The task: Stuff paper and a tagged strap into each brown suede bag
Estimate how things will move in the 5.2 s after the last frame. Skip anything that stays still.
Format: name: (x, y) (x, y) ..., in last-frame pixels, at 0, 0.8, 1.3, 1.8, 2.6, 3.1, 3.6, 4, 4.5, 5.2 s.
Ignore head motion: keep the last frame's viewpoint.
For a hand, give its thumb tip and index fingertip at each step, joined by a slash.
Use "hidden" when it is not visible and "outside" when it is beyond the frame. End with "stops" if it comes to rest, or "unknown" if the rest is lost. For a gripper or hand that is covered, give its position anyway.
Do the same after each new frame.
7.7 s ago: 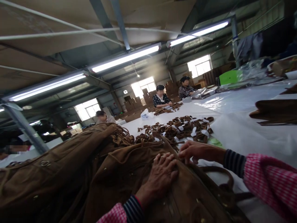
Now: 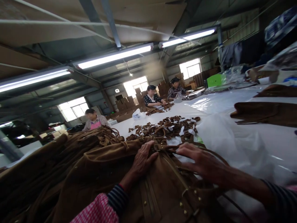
brown suede bag: (155, 189) outside (139, 175) (159, 171) (162, 184) (163, 185) (165, 178) (163, 178) (167, 183) (170, 184)
coiled brown strap with white tag: hidden hidden hidden hidden hidden hidden hidden (186, 137) (181, 128) hidden
right hand: (186, 165)/(177, 158) (137, 180)/(134, 166) outside/(141, 210) (160, 138)/(157, 137) (175, 159)/(178, 164) (193, 184)/(191, 183) (190, 147)/(189, 149) (187, 135)/(185, 135) (181, 124)/(178, 125) (201, 139)/(201, 142)

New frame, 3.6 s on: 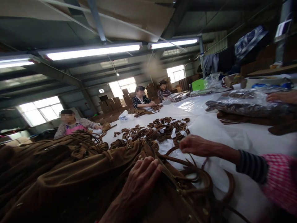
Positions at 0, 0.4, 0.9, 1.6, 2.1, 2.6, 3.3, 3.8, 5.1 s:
brown suede bag: (160, 195) (158, 195) (162, 202) (166, 202) (166, 199) (161, 196) (155, 213) hidden (144, 220)
small green paper slip: hidden hidden hidden hidden hidden (190, 140) (192, 144) (146, 152) hidden
coiled brown strap with white tag: hidden (178, 139) (173, 131) hidden hidden hidden hidden hidden hidden
left hand: (157, 177)/(162, 170) (156, 180)/(163, 174) (160, 179)/(165, 175) (162, 179)/(167, 182) (152, 176)/(159, 178) (139, 171)/(147, 175) (135, 179)/(136, 186) unknown
right hand: (184, 151)/(184, 153) (179, 137)/(177, 138) (173, 126)/(170, 127) (194, 141)/(193, 144) (202, 144)/(197, 144) (195, 142)/(194, 145) (193, 142)/(196, 146) (150, 155)/(153, 158) (145, 167)/(143, 167)

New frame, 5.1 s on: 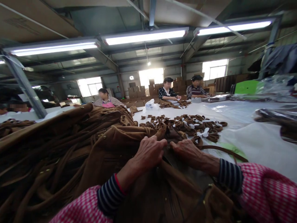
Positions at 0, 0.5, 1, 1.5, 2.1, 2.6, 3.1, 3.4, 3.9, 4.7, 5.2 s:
brown suede bag: (174, 186) (176, 191) (175, 189) (175, 189) (175, 192) (176, 190) (175, 189) (174, 192) (174, 194) (175, 189) (177, 190)
small green paper slip: hidden (183, 168) (177, 149) (178, 153) (178, 152) (180, 157) hidden hidden hidden hidden hidden
left hand: (161, 150)/(164, 148) (163, 160)/(170, 158) (167, 160)/(172, 161) (162, 157)/(167, 159) (168, 155)/(174, 156) (164, 155)/(173, 156) (174, 154)/(167, 156) (170, 153)/(165, 156) (177, 161)/(170, 161) (164, 147)/(177, 144) (164, 149)/(174, 140)
right hand: (176, 148)/(174, 148) (192, 170)/(196, 174) (178, 152)/(181, 155) (180, 155)/(180, 156) (180, 156)/(180, 152) (180, 155)/(179, 152) (173, 150)/(175, 152) (171, 153)/(173, 154) (184, 164)/(179, 161) (185, 167)/(180, 165) (189, 175)/(181, 169)

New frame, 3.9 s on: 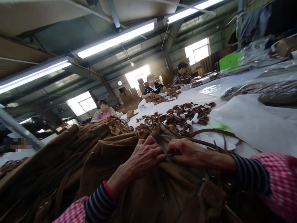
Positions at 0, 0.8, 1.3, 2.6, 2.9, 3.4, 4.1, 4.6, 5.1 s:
brown suede bag: (169, 189) (172, 183) (172, 184) (174, 180) (171, 175) (170, 163) (174, 169) (176, 177) (177, 178)
coiled brown strap with white tag: hidden hidden hidden hidden hidden hidden (184, 131) (182, 126) (229, 161)
left hand: (167, 157)/(162, 159) (155, 147)/(167, 140) (156, 148)/(163, 137) (155, 157)/(161, 139) (155, 156)/(160, 140) (155, 142)/(159, 143) (159, 143)/(160, 145) stops
right hand: (175, 157)/(170, 156) (177, 160)/(173, 159) (180, 167)/(172, 163) (179, 164)/(177, 163) (173, 159)/(174, 160) (160, 141)/(156, 140) (181, 126)/(183, 126) (184, 125)/(183, 125) (242, 171)/(234, 167)

